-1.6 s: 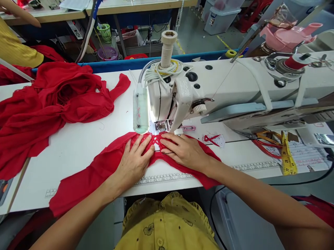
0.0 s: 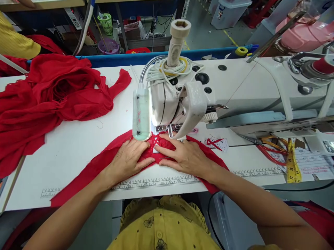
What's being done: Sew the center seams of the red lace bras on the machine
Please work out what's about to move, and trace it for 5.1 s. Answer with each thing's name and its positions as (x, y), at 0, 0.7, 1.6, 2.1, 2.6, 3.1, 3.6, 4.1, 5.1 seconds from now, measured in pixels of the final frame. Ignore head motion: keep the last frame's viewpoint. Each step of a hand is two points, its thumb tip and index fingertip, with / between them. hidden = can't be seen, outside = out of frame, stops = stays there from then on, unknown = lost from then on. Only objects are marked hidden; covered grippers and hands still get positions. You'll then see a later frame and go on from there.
left hand: (154, 158)/(148, 151) (147, 152)/(150, 151) (147, 154)/(154, 150) (147, 154)/(153, 150) (146, 155)/(153, 150) (150, 159)/(155, 151) (153, 153)/(151, 138) stops
right hand: (160, 163)/(156, 146) (160, 162)/(158, 141) (159, 161)/(161, 134) (161, 160)/(159, 144) (164, 161)/(158, 146) (168, 155)/(162, 149) (158, 160)/(158, 139) (159, 160)/(159, 142) (159, 159)/(159, 142)

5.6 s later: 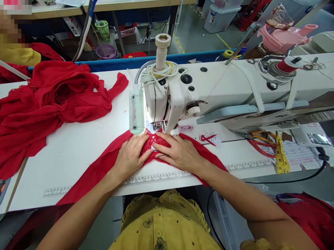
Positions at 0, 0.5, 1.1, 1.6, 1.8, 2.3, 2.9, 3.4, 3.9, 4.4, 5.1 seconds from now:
left hand: (152, 149)/(150, 136) (151, 149)/(150, 137) (151, 148)/(149, 137) (145, 141)/(132, 126) (144, 142)/(138, 142) (159, 151)/(151, 147) (156, 150)/(152, 146) (158, 147)/(153, 143) (156, 147)/(150, 147) (148, 149)/(154, 145) (154, 153)/(152, 136)
right hand: (158, 155)/(154, 145) (157, 155)/(154, 144) (157, 155)/(155, 143) (156, 156)/(156, 140) (156, 157)/(156, 139) (157, 156)/(157, 138) (158, 156)/(155, 145) (157, 156)/(153, 145) (158, 155)/(154, 142) (165, 147)/(157, 142) (158, 155)/(159, 137)

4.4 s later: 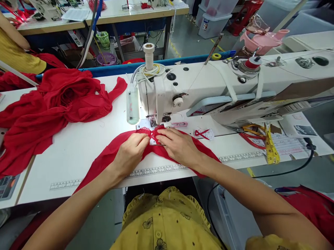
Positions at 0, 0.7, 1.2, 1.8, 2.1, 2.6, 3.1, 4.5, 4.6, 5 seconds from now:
left hand: (145, 143)/(152, 139) (152, 148)/(149, 132) (152, 148)/(150, 137) (145, 144)/(150, 142) stops
right hand: (162, 141)/(155, 137) (156, 149)/(156, 133) (156, 149)/(158, 133) (156, 149)/(157, 134) (160, 140)/(163, 135) (159, 138)/(155, 138) (152, 139)/(154, 142) (158, 139)/(158, 140) (153, 140)/(154, 141) (184, 128)/(180, 127)

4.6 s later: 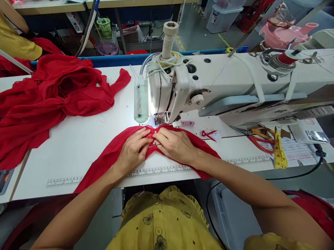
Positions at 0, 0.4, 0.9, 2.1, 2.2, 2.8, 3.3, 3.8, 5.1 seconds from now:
pink thread snips: (186, 124) (186, 124) (188, 125) (187, 123) (184, 121) (192, 127) stops
left hand: (148, 142)/(153, 141) (150, 143)/(154, 140) (149, 143)/(154, 140) (149, 143)/(154, 141) (149, 143)/(154, 141) (152, 142)/(158, 135) (152, 143)/(158, 135) (152, 143)/(158, 135) (155, 143)/(156, 131)
right hand: (158, 139)/(158, 139) (192, 128)/(187, 125) (201, 134)/(191, 128) (191, 125)/(196, 122) (190, 130)/(184, 122) (159, 147)/(161, 133) (159, 147)/(160, 129) (159, 147)/(159, 129) (161, 150)/(159, 130)

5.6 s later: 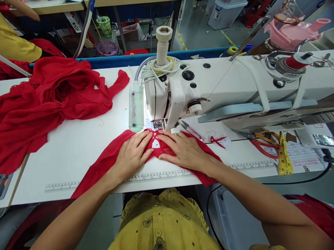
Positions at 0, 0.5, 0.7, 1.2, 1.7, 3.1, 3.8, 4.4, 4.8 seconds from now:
red lace bra: (156, 149) (155, 149) (155, 149) (155, 149) (155, 149) (127, 192) (120, 194) (126, 162) (126, 163)
left hand: (152, 148)/(152, 133) (152, 149)/(152, 133) (152, 148)/(152, 134) (153, 148)/(153, 133) (148, 142)/(144, 126) (119, 166)/(123, 162) (113, 166)/(119, 167) (151, 134)/(148, 132) (151, 142)/(154, 138)
right hand: (159, 156)/(158, 136) (159, 156)/(157, 136) (159, 156)/(157, 137) (160, 156)/(158, 136) (176, 135)/(175, 128) (134, 163)/(130, 160) (124, 174)/(130, 172) (155, 151)/(153, 146) (156, 153)/(154, 147)

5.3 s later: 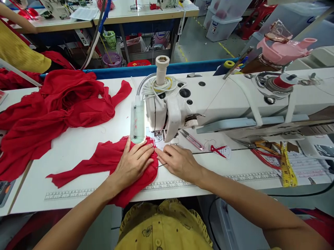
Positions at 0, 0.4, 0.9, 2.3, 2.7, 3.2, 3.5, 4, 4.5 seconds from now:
red lace bra: (125, 170) (126, 169) (126, 170) (122, 163) stops
left hand: (150, 159)/(156, 149) (149, 158)/(156, 151) (149, 158)/(154, 153) (148, 147)/(156, 139) (147, 146)/(154, 138) (149, 145)/(156, 139) (150, 145)/(156, 138) (148, 148)/(157, 142) (148, 149)/(156, 143)
right hand: (160, 157)/(156, 150) (163, 151)/(156, 153) (163, 150)/(158, 151) (160, 149)/(157, 139) (160, 148)/(157, 138) (164, 147)/(163, 146) (166, 147)/(167, 149) (166, 148)/(158, 143) (165, 149)/(160, 148)

